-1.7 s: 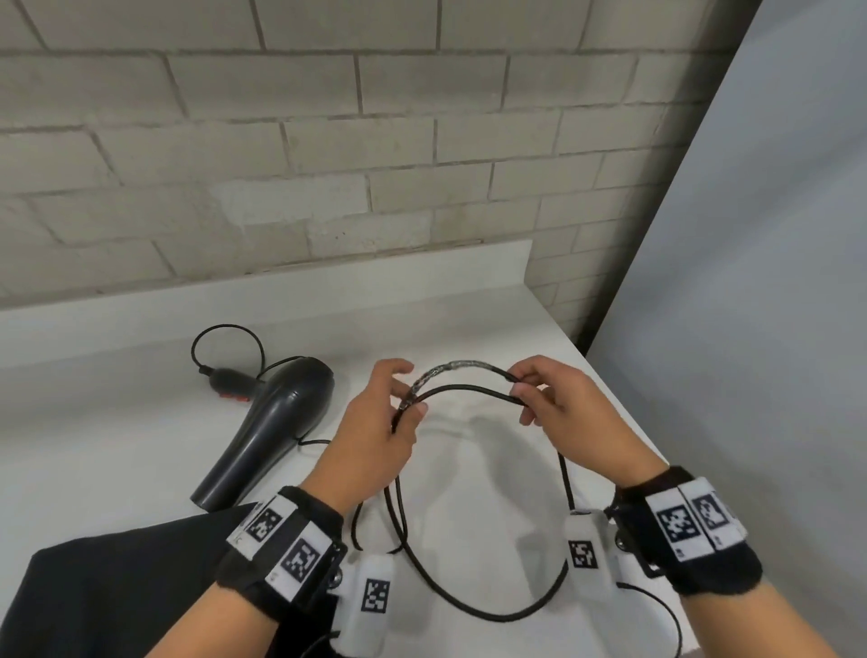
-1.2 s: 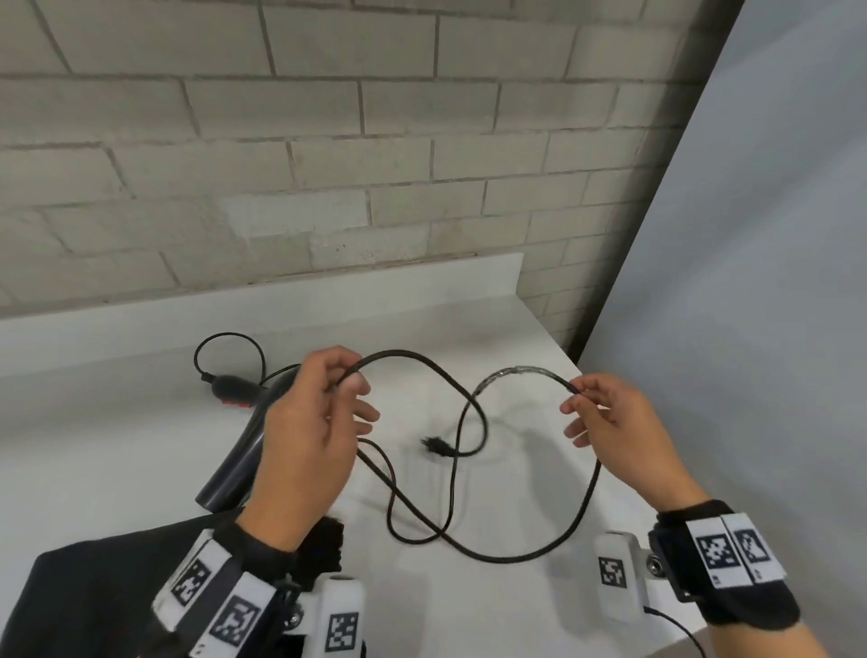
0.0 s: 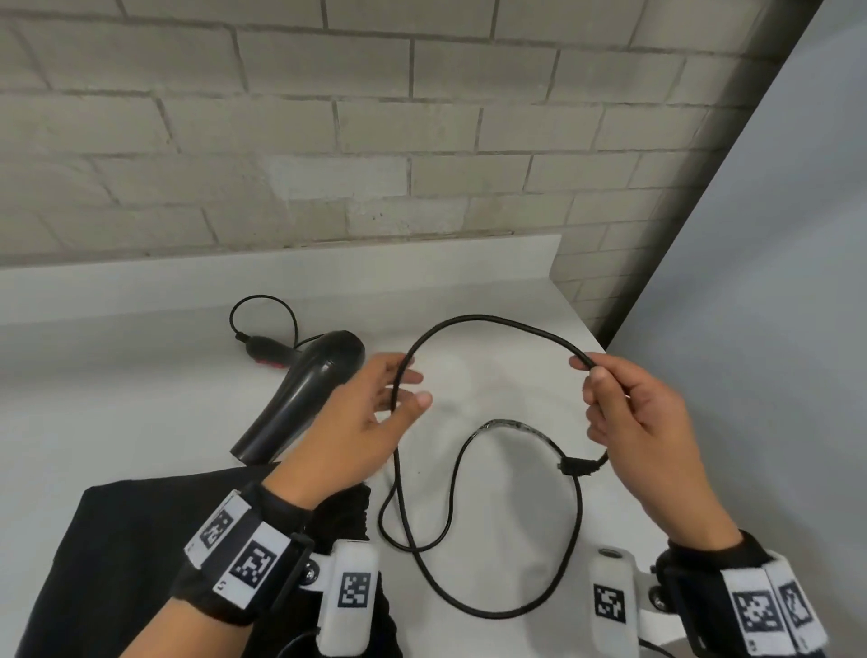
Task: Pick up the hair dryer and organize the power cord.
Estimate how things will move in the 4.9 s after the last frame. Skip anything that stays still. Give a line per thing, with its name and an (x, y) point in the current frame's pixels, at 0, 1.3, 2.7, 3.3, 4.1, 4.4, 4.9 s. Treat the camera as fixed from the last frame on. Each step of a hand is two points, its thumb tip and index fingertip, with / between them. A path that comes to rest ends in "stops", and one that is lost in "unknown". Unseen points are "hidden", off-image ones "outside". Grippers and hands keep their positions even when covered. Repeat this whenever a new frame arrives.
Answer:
black hair dryer: (305, 383) (305, 383) (310, 375) (301, 406) (293, 412) (272, 422) (284, 436)
black power cord: (455, 475) (448, 433) (507, 436) (519, 417) (471, 291) (456, 283) (479, 372)
left hand: (430, 399)/(421, 361) (355, 272)/(357, 294) (305, 415)/(292, 372) (270, 449)/(285, 396) (308, 457)/(271, 380) (344, 296)/(264, 230) (317, 238)/(299, 265)
right hand: (598, 372)/(570, 364) (527, 455)/(527, 434) (600, 487)/(589, 455) (423, 404)/(421, 405) (491, 148)/(466, 157) (495, 128)/(458, 139) (530, 423)/(534, 420)

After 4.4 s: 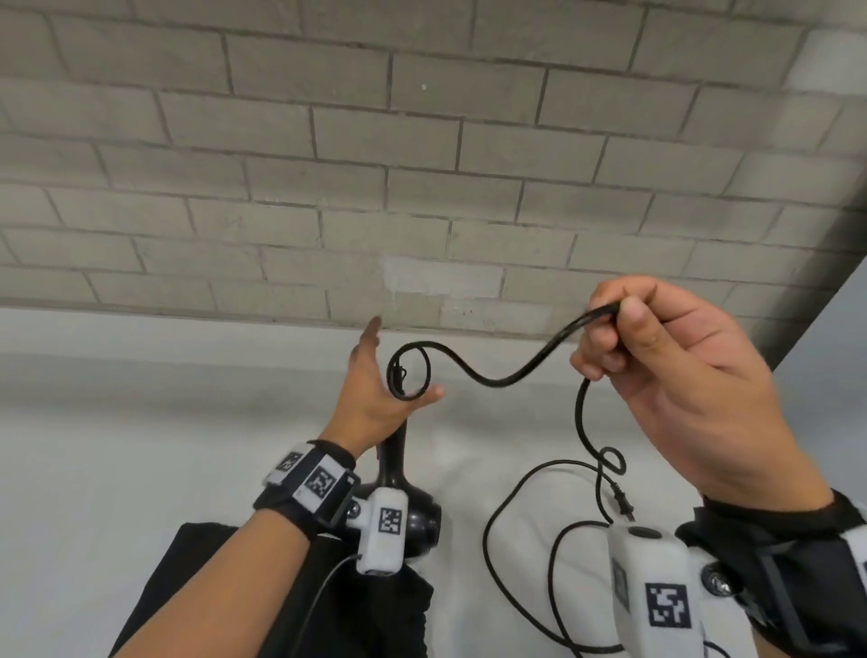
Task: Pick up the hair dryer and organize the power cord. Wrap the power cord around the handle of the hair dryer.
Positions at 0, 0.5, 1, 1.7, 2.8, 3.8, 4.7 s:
black hair dryer: (413, 513) (421, 528) (499, 491) (482, 529) (529, 599) (537, 620) (497, 588)
black power cord: (583, 421) (570, 491) (578, 470) (567, 535) (534, 481) (502, 425) (509, 516)
left hand: (442, 389)/(383, 322) (434, 341)/(417, 362) (476, 298)/(463, 326) (449, 343)/(493, 340) (513, 428)/(541, 454) (446, 405)/(482, 465) (466, 416)/(499, 416)
right hand: (629, 306)/(596, 308) (622, 558)/(622, 554) (570, 508)/(559, 495) (615, 643)/(587, 610) (551, 413)/(532, 425) (510, 448)/(492, 466) (582, 589)/(571, 587)

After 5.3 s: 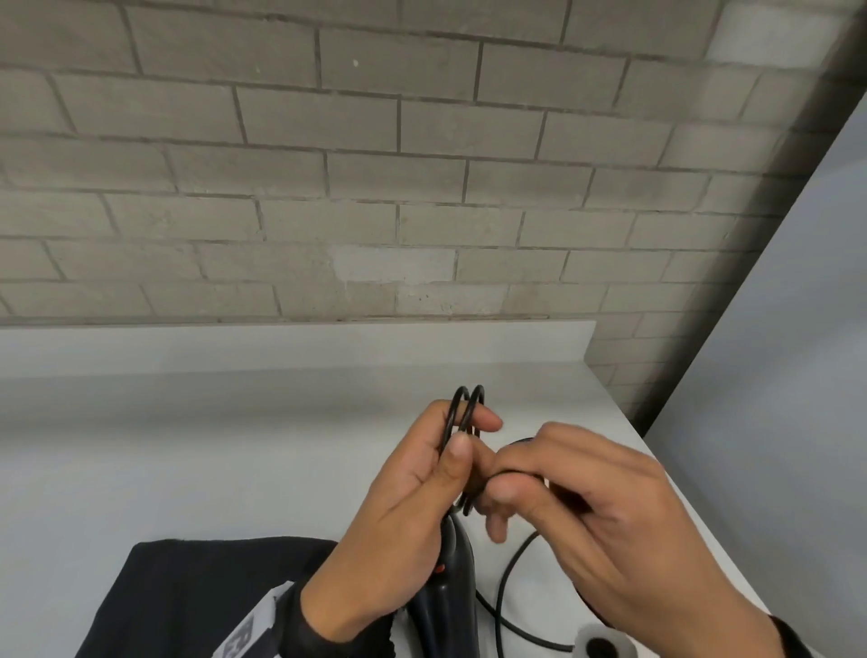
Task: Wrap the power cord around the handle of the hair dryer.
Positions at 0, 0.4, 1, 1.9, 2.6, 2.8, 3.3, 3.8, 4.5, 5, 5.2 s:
black power cord: (467, 434) (486, 433) (473, 440) (489, 448) (472, 441) (481, 442) (496, 461) (495, 467) (510, 467) (502, 487) (499, 487)
left hand: (471, 433)/(501, 424) (468, 439)/(481, 477) (453, 436)/(462, 487) (407, 420)/(438, 437) (431, 404)/(457, 420) (459, 420)/(477, 433) (479, 443)/(504, 458) (483, 435)/(502, 465) (486, 432)/(508, 476) (493, 433)/(482, 474) (487, 434)/(476, 444)
right hand: (491, 479)/(480, 493) (483, 430)/(469, 392) (486, 419)/(487, 452) (505, 545)/(505, 522) (503, 552)/(508, 574) (496, 538)/(495, 536) (489, 530)/(490, 430) (495, 462)/(465, 420) (487, 485)/(476, 426) (516, 515)/(492, 463) (506, 481)/(513, 488)

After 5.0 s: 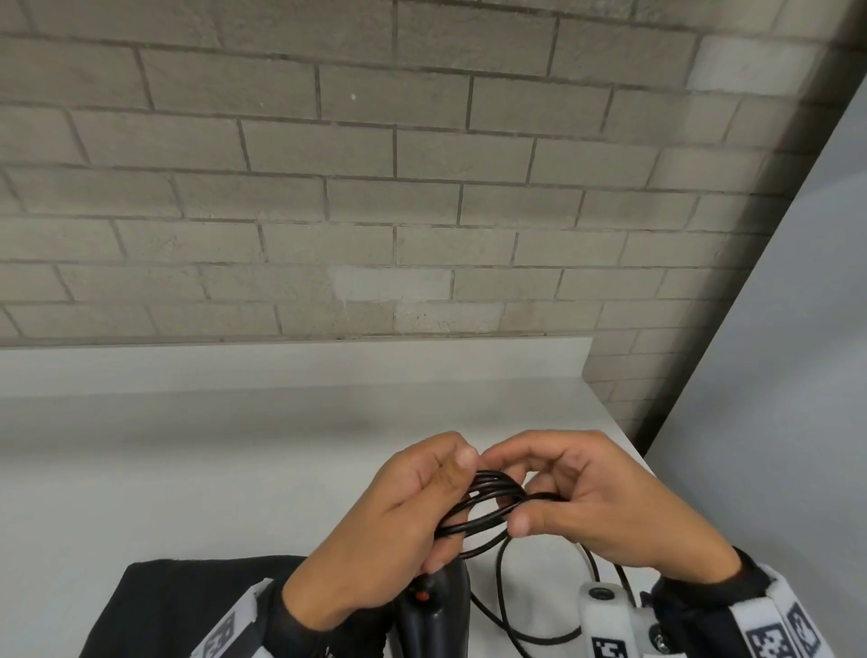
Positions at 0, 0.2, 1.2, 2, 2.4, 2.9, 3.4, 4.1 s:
black power cord: (488, 502) (484, 502) (490, 479) (488, 477) (481, 485) (471, 475) (471, 474) (478, 476)
left hand: (477, 449)/(470, 490) (471, 449)/(463, 459) (460, 478)/(466, 508) (462, 485)/(472, 509) (460, 470)/(472, 448) (442, 444)/(457, 475) (447, 451)/(458, 471) (435, 441)/(453, 459)
right hand: (500, 530)/(478, 479) (492, 496)/(499, 503) (502, 469)/(491, 450) (467, 503)/(458, 477) (480, 515)/(470, 428) (454, 515)/(477, 473) (500, 459)/(493, 529) (551, 524)/(506, 484)

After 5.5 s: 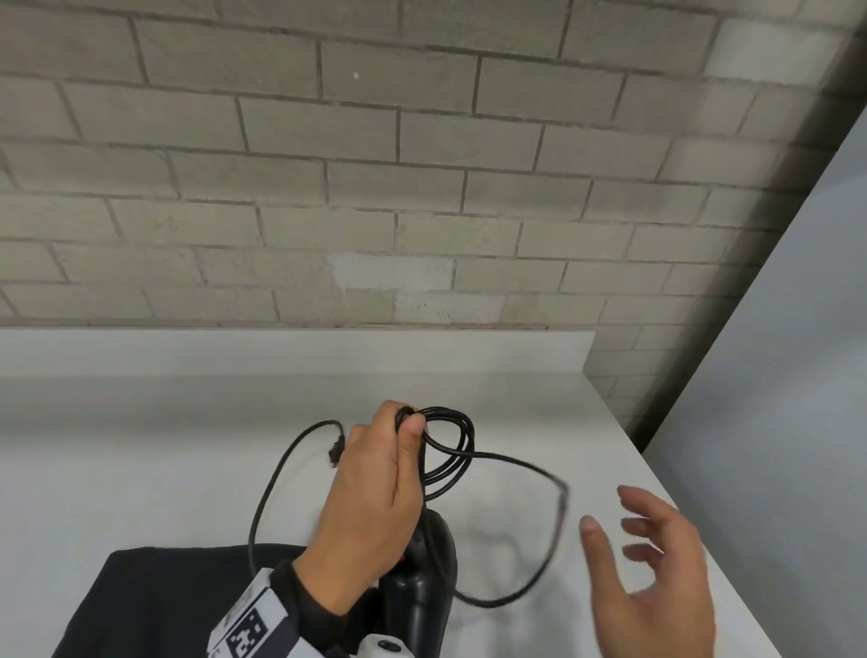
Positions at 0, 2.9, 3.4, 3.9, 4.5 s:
black hair dryer: (420, 590) (409, 577) (420, 580) (416, 579) (420, 585)
black power cord: (454, 454) (425, 456) (458, 455) (443, 460) (446, 464)
left hand: (414, 418)/(426, 448) (383, 407)/(396, 443) (430, 422)/(438, 452) (409, 418)/(413, 454) (418, 433)/(434, 437)

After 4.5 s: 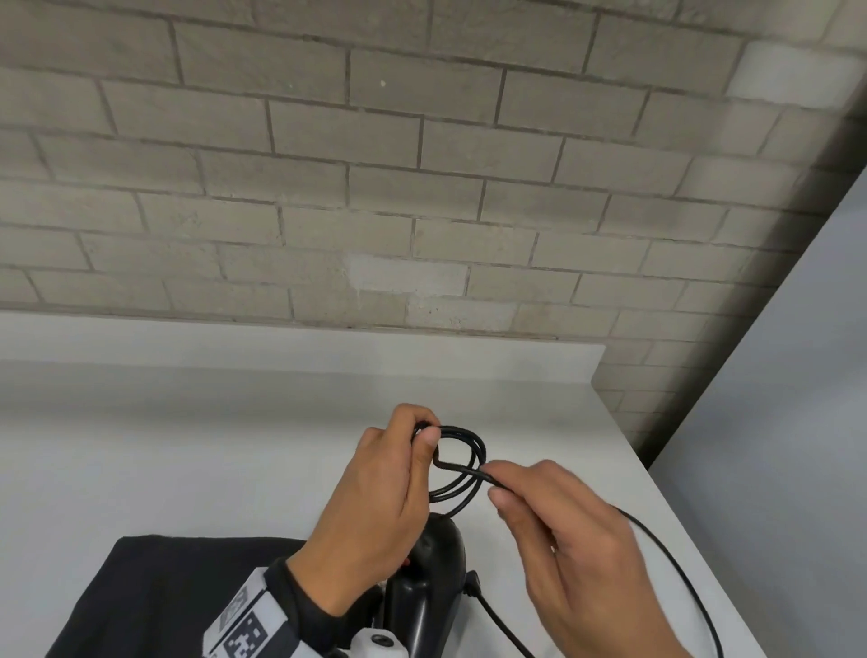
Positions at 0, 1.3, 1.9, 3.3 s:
black hair dryer: (427, 586) (430, 605) (433, 613) (442, 614)
black power cord: (458, 468) (475, 484) (477, 464) (491, 480)
left hand: (431, 435)/(445, 441) (455, 463)/(465, 464) (463, 450)/(461, 486) (473, 443)/(468, 445)
right hand: (497, 497)/(477, 473) (476, 515)/(469, 503) (478, 493)/(475, 465) (501, 562)/(484, 518)

